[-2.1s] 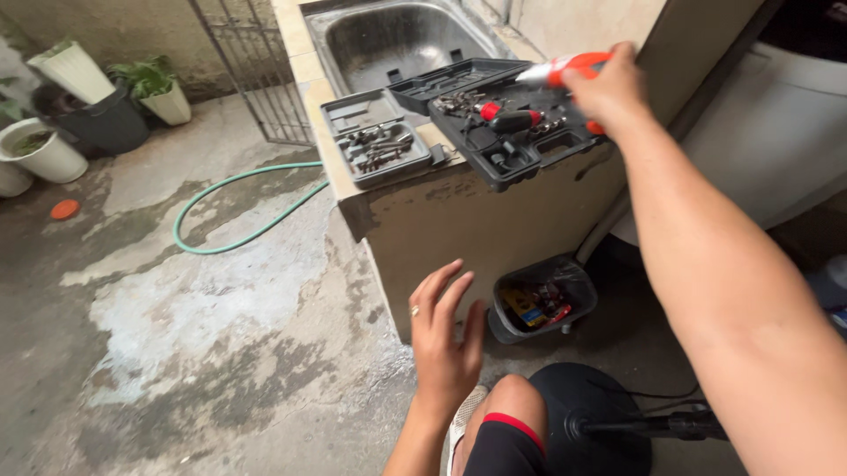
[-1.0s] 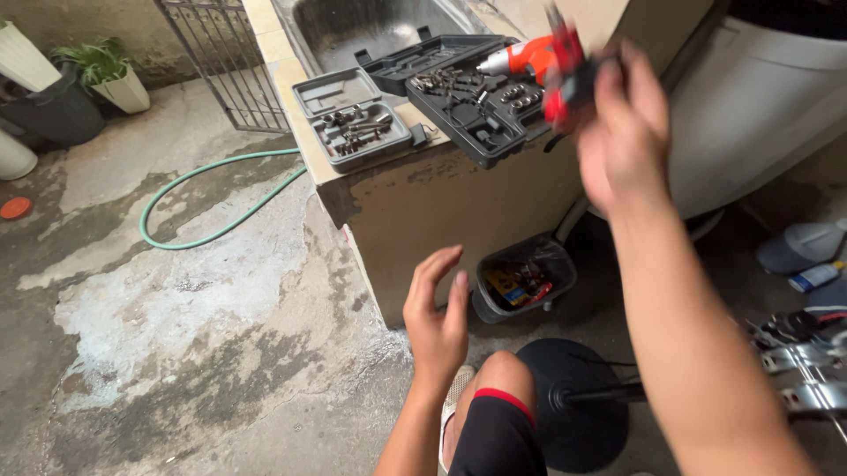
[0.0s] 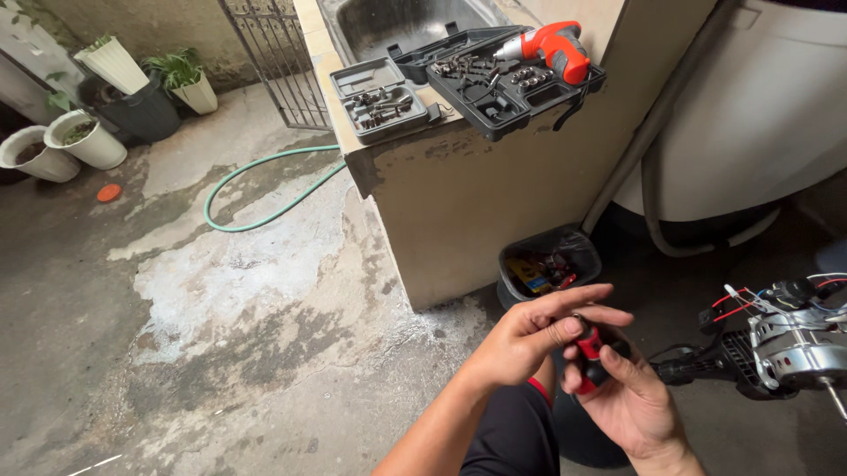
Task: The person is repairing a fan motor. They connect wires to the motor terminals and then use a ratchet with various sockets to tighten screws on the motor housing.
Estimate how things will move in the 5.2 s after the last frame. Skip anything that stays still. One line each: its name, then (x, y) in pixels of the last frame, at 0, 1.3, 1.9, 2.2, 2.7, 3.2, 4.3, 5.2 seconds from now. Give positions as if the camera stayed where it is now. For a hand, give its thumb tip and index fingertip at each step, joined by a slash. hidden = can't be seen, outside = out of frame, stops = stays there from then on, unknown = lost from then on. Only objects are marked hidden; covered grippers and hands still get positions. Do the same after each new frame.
red and black ratchet driver: (592, 354) outside outside outside outside outside outside outside
silver fan motor on black pedestal stand: (797, 346) (797, 346) (842, 366) (842, 367) (836, 364) outside (819, 365) (799, 357)
left hand: (578, 323)/(602, 285) (740, 394)/(743, 343) (816, 407)/(842, 330) (811, 406)/(842, 334) (799, 404)/(836, 334) (842, 437)/outside (805, 419)/(784, 296) (783, 413)/(768, 304)
right hand: (610, 349)/(584, 334) outside outside outside outside outside outside outside

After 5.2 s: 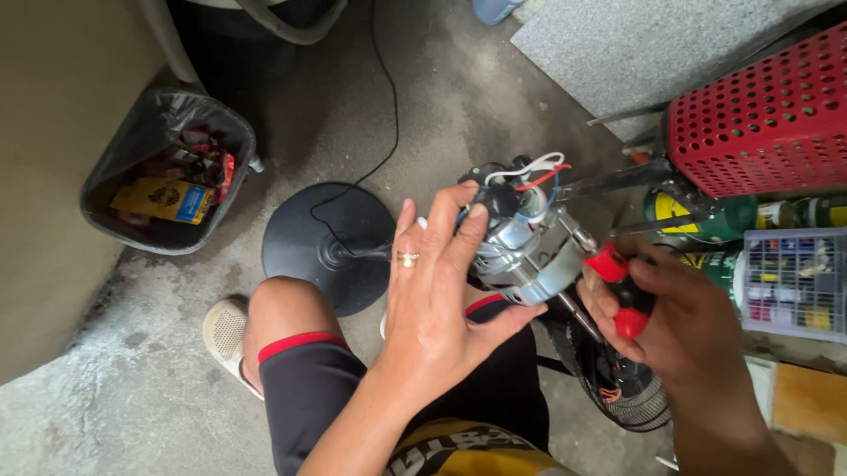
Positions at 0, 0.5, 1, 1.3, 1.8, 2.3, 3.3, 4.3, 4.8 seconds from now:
red and black ratchet driver: (622, 284) (630, 332) (365, 442) outside outside outside (334, 356) (348, 340) (251, 473)
silver fan motor on black pedestal stand: (529, 251) (518, 225) stops
short metal socket: (585, 243) (615, 284) outside outside outside outside hidden hidden hidden
left hand: (536, 308)/(476, 206) (484, 321)/(407, 224) outside/(268, 472) outside outside outside unknown
right hand: (646, 261)/(603, 252) (642, 338)/(594, 324) (371, 470)/(339, 426) outside/(319, 455) outside outside (329, 363)/(308, 341) (336, 340)/(320, 323) outside/(212, 450)

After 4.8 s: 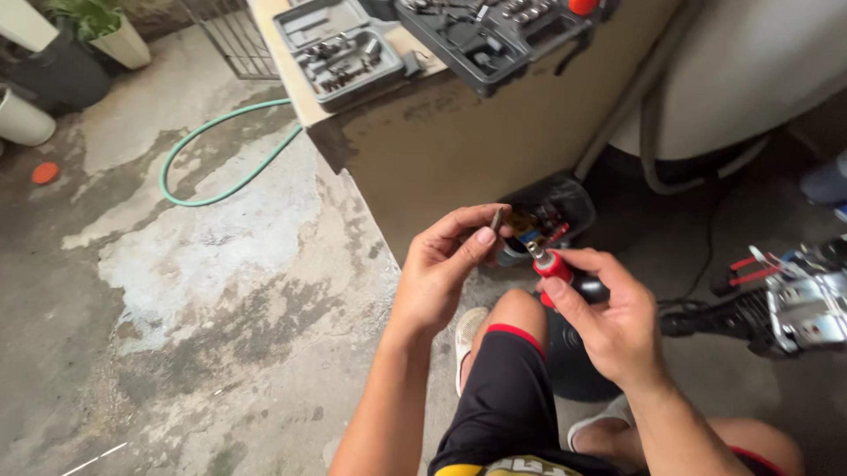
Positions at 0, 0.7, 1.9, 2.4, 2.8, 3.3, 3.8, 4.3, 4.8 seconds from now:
red and black ratchet driver: (561, 278) (649, 338) (545, 248) (549, 249) (574, 274) (570, 273) (559, 256) (529, 219) (555, 239)
slim metal driver bit: (496, 221) (610, 320) (504, 219) (502, 205) hidden hidden hidden hidden hidden
dark metal socket adapter bit: hidden hidden hidden hidden hidden hidden hidden (492, 175) (520, 195)
left hand: (491, 234)/(502, 209) (594, 320)/(599, 307) (495, 221)/(502, 209) (499, 202)/(506, 195) (336, 77)/(338, 67) (362, 71)/(346, 65) (421, 94)/(427, 94) (482, 175)/(488, 156) (509, 195)/(522, 180)
right hand: (555, 285)/(555, 258) (626, 347)/(630, 316) (532, 258)/(532, 238) (532, 250)/(535, 236) (565, 271)/(563, 258) (564, 268)/(558, 257) (553, 250)/(549, 238) (520, 219)/(519, 201) (543, 234)/(544, 219)

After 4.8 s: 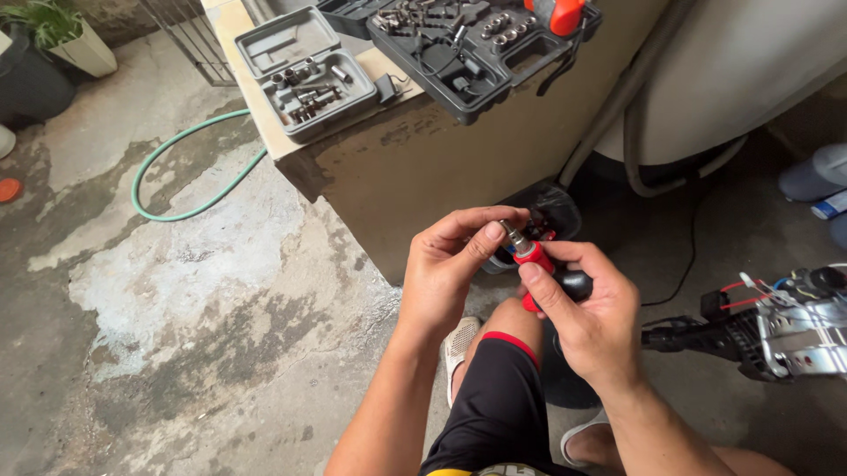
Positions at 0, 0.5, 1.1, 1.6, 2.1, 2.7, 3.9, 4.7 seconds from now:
red and black ratchet driver: (545, 275) (589, 315) (644, 378) (614, 397) (578, 360) (554, 315) (566, 300) (587, 325)
dark metal socket adapter bit: (508, 230) (524, 272) (609, 343) (593, 335) (558, 313) (524, 277) (555, 250) (573, 277)
left hand: (497, 230)/(510, 213) (511, 270)/(510, 234) (595, 353)/(592, 289) (593, 361)/(589, 320) (544, 309)/(542, 293) (512, 264)/(505, 258) (297, 88)/(303, 86) (509, 256)/(501, 212)
right hand: (533, 271)/(533, 253) (568, 319)/(574, 291) (616, 381)/(624, 352) (629, 383)/(603, 366) (587, 352)/(570, 336) (532, 314)/(549, 290) (572, 292)/(557, 274) (594, 328)/(578, 300)

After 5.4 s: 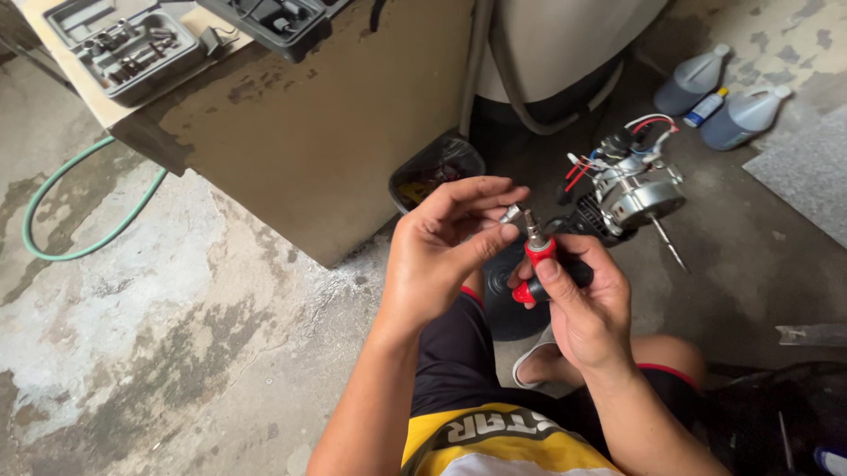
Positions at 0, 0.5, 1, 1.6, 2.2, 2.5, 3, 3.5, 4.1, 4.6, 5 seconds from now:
red and black ratchet driver: (545, 266) (575, 279) (567, 288) (576, 304) (602, 310) (602, 316) (599, 332) (606, 323) (641, 321) (737, 319) (739, 278)
silver fan motor on black pedestal stand: (637, 193) (637, 193) (637, 193) (637, 193) (637, 193) (637, 193) (637, 193) (637, 193) (637, 193) (637, 193) (656, 198)
dark metal socket adapter bit: (528, 218) (538, 233) (547, 247) (550, 267) (565, 272) (573, 275) (580, 274) (593, 277) (669, 272) (731, 268) (714, 228)
shiny chrome socket: (511, 216) (552, 234) (515, 220) (546, 257) (569, 289) (564, 258) (575, 257) (594, 261) (630, 304) (729, 248) (704, 210)
left hand: (509, 235)/(501, 184) (561, 256)/(539, 200) (499, 211)/(517, 204) (532, 248)/(535, 217) (557, 278)/(571, 237) (558, 263)/(564, 236) (567, 254)/(581, 240) (589, 271)/(598, 246) (643, 311)/(650, 298) (646, 238)/(656, 187) (661, 238)/(659, 191)
right hand: (549, 266)/(541, 242) (575, 277)/(566, 257) (564, 288)/(562, 269) (569, 308)/(573, 284) (592, 316)/(612, 291) (581, 320)/(591, 297) (619, 310)/(591, 313) (603, 331)/(608, 290) (600, 320)/(614, 291) (727, 318)/(744, 300) (735, 269)/(742, 253)

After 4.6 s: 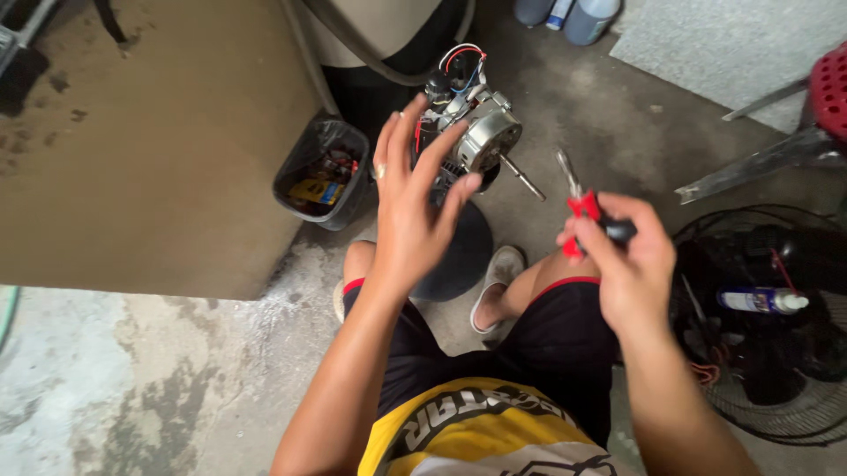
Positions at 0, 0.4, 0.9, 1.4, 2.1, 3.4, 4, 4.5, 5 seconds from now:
red and black ratchet driver: (590, 223) (582, 184) (606, 213) (597, 216) (598, 199) (615, 240) (639, 280) (635, 312) (641, 319)
silver fan motor on black pedestal stand: (482, 132) (492, 140) (494, 160) (499, 162) (496, 161) (516, 198) (535, 230) (550, 256) (556, 266)
dark metal socket adapter bit: (572, 177) (549, 144) (573, 163) (572, 168) (566, 165) hidden hidden hidden hidden
shiny chrome socket: (564, 159) (536, 130) (561, 151) (562, 154) (557, 154) (589, 212) (602, 255) (609, 275) (613, 285)
left hand: (475, 180)/(460, 128) (496, 173)/(475, 128) (484, 191)/(466, 147) (485, 195)/(468, 148) (480, 192)/(465, 149) (502, 220)/(465, 110) (528, 251)/(504, 153) (541, 278)/(520, 180) (547, 290)/(533, 191)
right hand: (581, 226)/(592, 203) (576, 177)/(579, 159) (614, 192)/(601, 180) (609, 190)/(588, 194) (576, 212)/(593, 186) (619, 256)/(625, 225) (618, 297)/(645, 266) (617, 317)/(643, 296) (628, 319)/(649, 302)

